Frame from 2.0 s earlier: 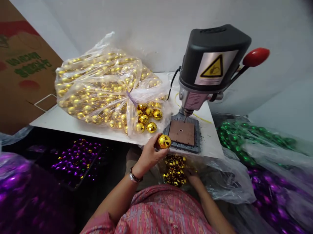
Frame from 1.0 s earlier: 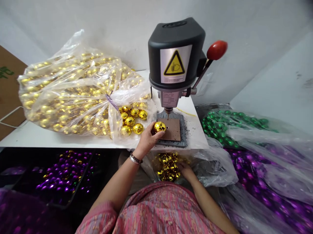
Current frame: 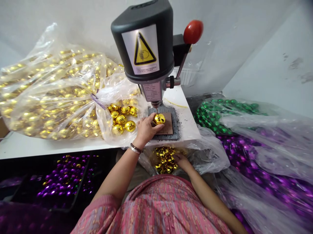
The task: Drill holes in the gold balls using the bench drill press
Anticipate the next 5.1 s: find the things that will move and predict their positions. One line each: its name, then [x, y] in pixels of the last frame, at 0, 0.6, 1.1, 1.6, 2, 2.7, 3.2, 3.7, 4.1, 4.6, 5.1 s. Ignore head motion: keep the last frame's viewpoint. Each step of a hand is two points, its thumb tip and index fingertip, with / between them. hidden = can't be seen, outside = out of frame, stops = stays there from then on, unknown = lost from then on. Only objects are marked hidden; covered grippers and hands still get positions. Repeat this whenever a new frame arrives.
drill press lever with red knob: [189, 45] [189, 45] [188, 47] [185, 60] [178, 74] [177, 89] [178, 91] [178, 92] [180, 92] stops

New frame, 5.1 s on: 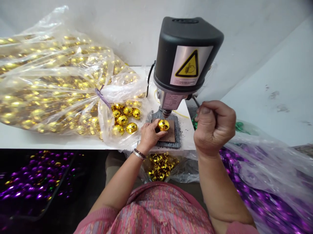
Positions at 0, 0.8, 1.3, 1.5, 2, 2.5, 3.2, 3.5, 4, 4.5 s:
drill press lever with red knob: [198, 105] [197, 106] [197, 108] [196, 108] [196, 108] [197, 108] [196, 108] [197, 107] [194, 110] [207, 98]
right hand: [201, 111]/[202, 103] [199, 115]/[199, 110] [197, 117]/[197, 111] [196, 117]/[197, 112] [198, 118]/[197, 114] [201, 115]/[200, 110] [199, 118]/[200, 112] [201, 116]/[201, 110] [194, 123]/[194, 118] [230, 80]/[220, 75]

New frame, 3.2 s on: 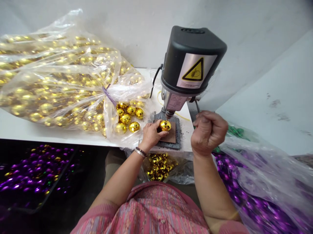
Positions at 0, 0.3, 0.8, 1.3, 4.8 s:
drill press lever with red knob: [199, 110] [200, 109] [197, 112] [209, 100] hidden
left hand: [166, 132]/[161, 120] [166, 132]/[162, 120] [166, 132]/[162, 120] [166, 133]/[163, 121] [152, 166]/[155, 157]
right hand: [201, 119]/[202, 114] [203, 118]/[203, 112] [196, 124]/[196, 119] [231, 85]/[223, 80] unknown

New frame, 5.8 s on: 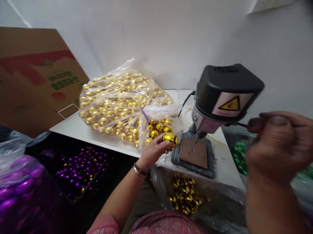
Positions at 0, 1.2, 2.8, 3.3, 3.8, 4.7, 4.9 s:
faceted gold ball: [170, 139] [192, 143] [189, 142] [191, 144] [193, 145] [195, 146] [195, 146]
drill press lever with red knob: [251, 127] [262, 129] [252, 114] [250, 118] [251, 117] [251, 134] [248, 135]
left hand: [171, 142]/[172, 137] [196, 147]/[193, 143] [192, 145]/[189, 141] [195, 146]/[193, 145] [197, 150]/[194, 142] [198, 153]/[196, 141] [198, 154]/[196, 141]
right hand: [279, 121]/[257, 117] [285, 120]/[254, 113] [276, 71]/[270, 85] [278, 71]/[272, 87] [283, 74]/[271, 88] [264, 127]/[250, 118] [262, 130]/[247, 122]

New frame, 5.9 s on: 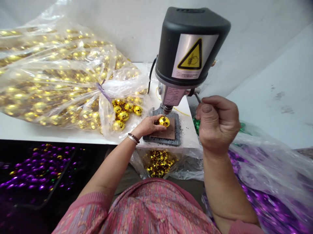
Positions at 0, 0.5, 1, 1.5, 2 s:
faceted gold ball: [164, 122] [164, 122] [130, 104] hidden hidden
drill press lever with red knob: [200, 101] [203, 97] [206, 90] [205, 89] [207, 87]
left hand: [166, 128]/[165, 117] [166, 128]/[165, 117] [136, 116]/[122, 90] unknown
right hand: [205, 108]/[201, 99] [216, 92]/[209, 88] [225, 58]/[212, 67] [221, 63]/[205, 69] [218, 65]/[206, 70]

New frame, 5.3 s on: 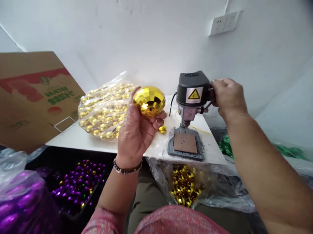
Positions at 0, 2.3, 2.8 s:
faceted gold ball: [149, 101] [128, 96] [109, 75]
left hand: [132, 95]/[141, 83] [107, 86]/[129, 81] [76, 74]/[109, 70]

